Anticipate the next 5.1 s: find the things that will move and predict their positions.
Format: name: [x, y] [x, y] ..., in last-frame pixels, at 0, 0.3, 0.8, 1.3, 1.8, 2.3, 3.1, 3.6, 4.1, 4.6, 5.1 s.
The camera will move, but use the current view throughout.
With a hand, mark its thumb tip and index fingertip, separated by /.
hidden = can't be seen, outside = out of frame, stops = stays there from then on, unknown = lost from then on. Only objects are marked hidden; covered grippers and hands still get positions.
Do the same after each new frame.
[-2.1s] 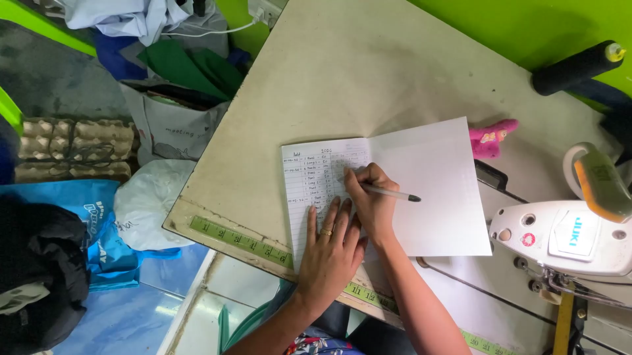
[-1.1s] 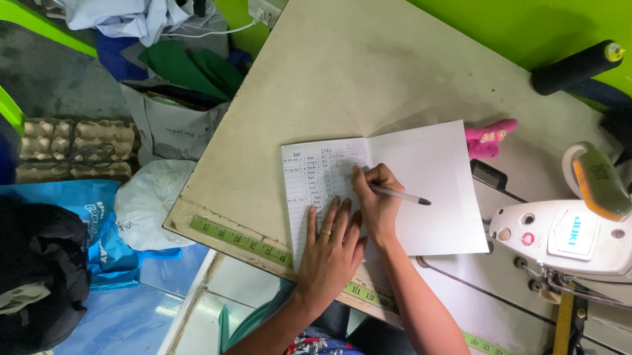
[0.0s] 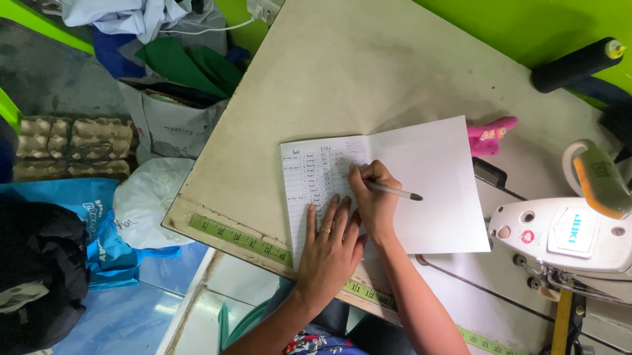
ballpoint pen with black cap: [389, 189] [390, 189] [401, 194] [401, 193] [397, 192] [398, 192] [393, 192] [399, 192] [408, 192] [396, 191] [406, 189]
left hand: [361, 236]/[356, 221] [363, 237]/[357, 221] [365, 237]/[358, 216] [365, 237]/[357, 217] [364, 237]/[356, 218] [364, 237]/[357, 219] [364, 236]/[357, 219] [365, 238]/[358, 219] [366, 237]/[365, 211] stops
right hand: [353, 167]/[364, 186] [353, 168]/[363, 187] [364, 165]/[373, 185] [358, 168]/[369, 187] [357, 167]/[369, 187] [359, 168]/[369, 187] [355, 169]/[368, 189] [359, 168]/[370, 187] [373, 165]/[376, 184] [361, 166]/[371, 186] [368, 162]/[377, 183]

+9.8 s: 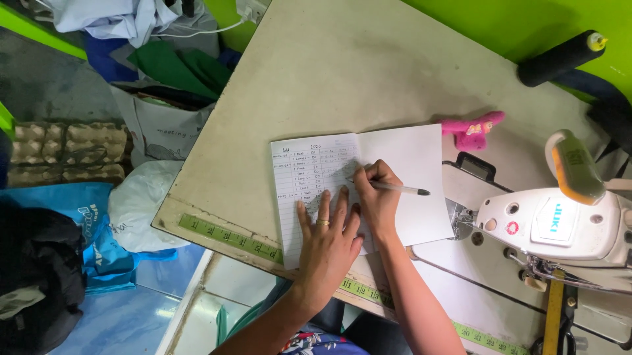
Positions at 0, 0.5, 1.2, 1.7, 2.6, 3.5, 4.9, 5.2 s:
ballpoint pen with black cap: [395, 187] [396, 187] [400, 188] [398, 186] [410, 188] [405, 187] stops
right hand: [361, 170]/[370, 187] [362, 170]/[371, 186] [368, 171]/[375, 186] [366, 174]/[374, 188] [377, 172]/[381, 186] [376, 169]/[384, 185] [365, 163]/[375, 184] [364, 162]/[376, 184]

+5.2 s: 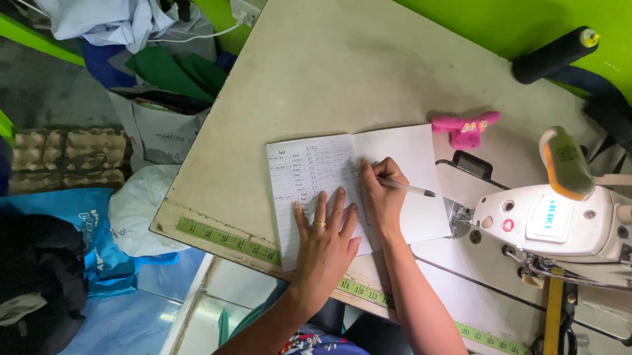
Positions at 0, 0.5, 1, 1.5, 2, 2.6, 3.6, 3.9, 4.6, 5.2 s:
Spider-Man notebook: [359, 194] [359, 194] [359, 194] [359, 194] [359, 194] [359, 194] [386, 195] [369, 219] [368, 230] [324, 209]
ballpoint pen with black cap: [401, 186] [400, 187] [400, 187] [402, 188] [399, 187] [417, 191] [366, 256] [380, 279] [408, 262] [421, 233]
left hand: [359, 238]/[352, 210] [360, 238]/[353, 210] [361, 238]/[353, 210] [358, 239]/[351, 211] [357, 238]/[350, 210] [360, 237]/[353, 209] [312, 228]/[311, 217] [312, 226]/[300, 243] [381, 236]/[371, 235] [337, 264]/[327, 217]
right hand: [364, 161]/[376, 183] [366, 163]/[377, 184] [368, 165]/[377, 184] [370, 169]/[378, 185] [364, 162]/[373, 182] [386, 157]/[389, 178] [377, 262]/[385, 230] [372, 284]/[362, 254] [383, 258]/[373, 263] [414, 235]/[425, 225]

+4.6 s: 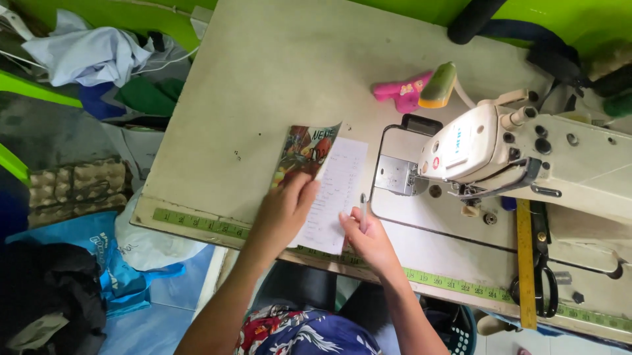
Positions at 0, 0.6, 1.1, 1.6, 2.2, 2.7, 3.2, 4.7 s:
Spider-Man notebook: [316, 187] [281, 178] [292, 172] [289, 168] [289, 166] [286, 168] [288, 170] [279, 169]
ballpoint pen with black cap: [363, 214] [374, 187] [303, 226] [349, 234] [271, 250] [353, 233] [407, 237] [263, 224]
left hand: [318, 184]/[315, 188] [301, 227]/[285, 185] [254, 182]/[252, 161] [230, 194]/[201, 163] [215, 190]/[246, 181] [223, 194]/[226, 193] [362, 207]/[332, 163] [232, 170]/[204, 152]
right hand: [340, 214]/[333, 220] [368, 190]/[379, 180] [311, 237]/[317, 205] [354, 243]/[351, 200] [274, 247]/[274, 215] [356, 243]/[352, 210] [396, 229]/[398, 219] [281, 235]/[272, 198]

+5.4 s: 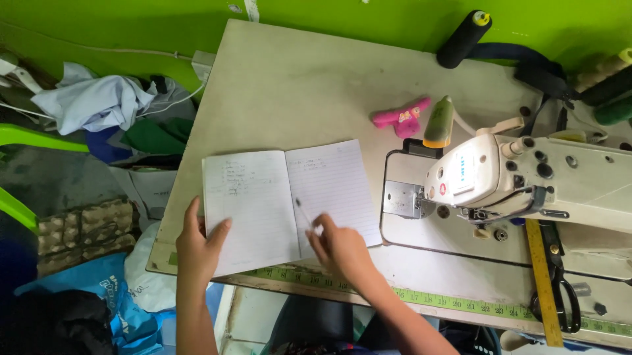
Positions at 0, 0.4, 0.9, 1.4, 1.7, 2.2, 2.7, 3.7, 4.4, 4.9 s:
Spider-Man notebook: [292, 205] [327, 188] [316, 73] [308, 58] stops
pink hair claw clip: [402, 116] [402, 116] [402, 116] [402, 116] [417, 73] [403, 53] stops
small metal sewing machine part: hidden hidden hidden hidden hidden hidden hidden hidden [504, 256] [534, 272]
left hand: [227, 222]/[198, 198] [337, 249]/[327, 197] [338, 115]/[317, 86] [359, 122]/[373, 103] [401, 77]/[410, 76] [355, 140]/[366, 127] [269, 200]/[274, 185] [274, 199]/[283, 184] [270, 200]/[279, 185] [269, 196]/[275, 185]
right hand: [308, 234]/[315, 231] [361, 200]/[359, 197] [415, 263]/[408, 256] [419, 265]/[413, 259] [418, 266]/[412, 259] [419, 270]/[413, 263] [462, 211]/[471, 206] [499, 209]/[498, 206] [507, 268]/[501, 251] [533, 284]/[529, 262]

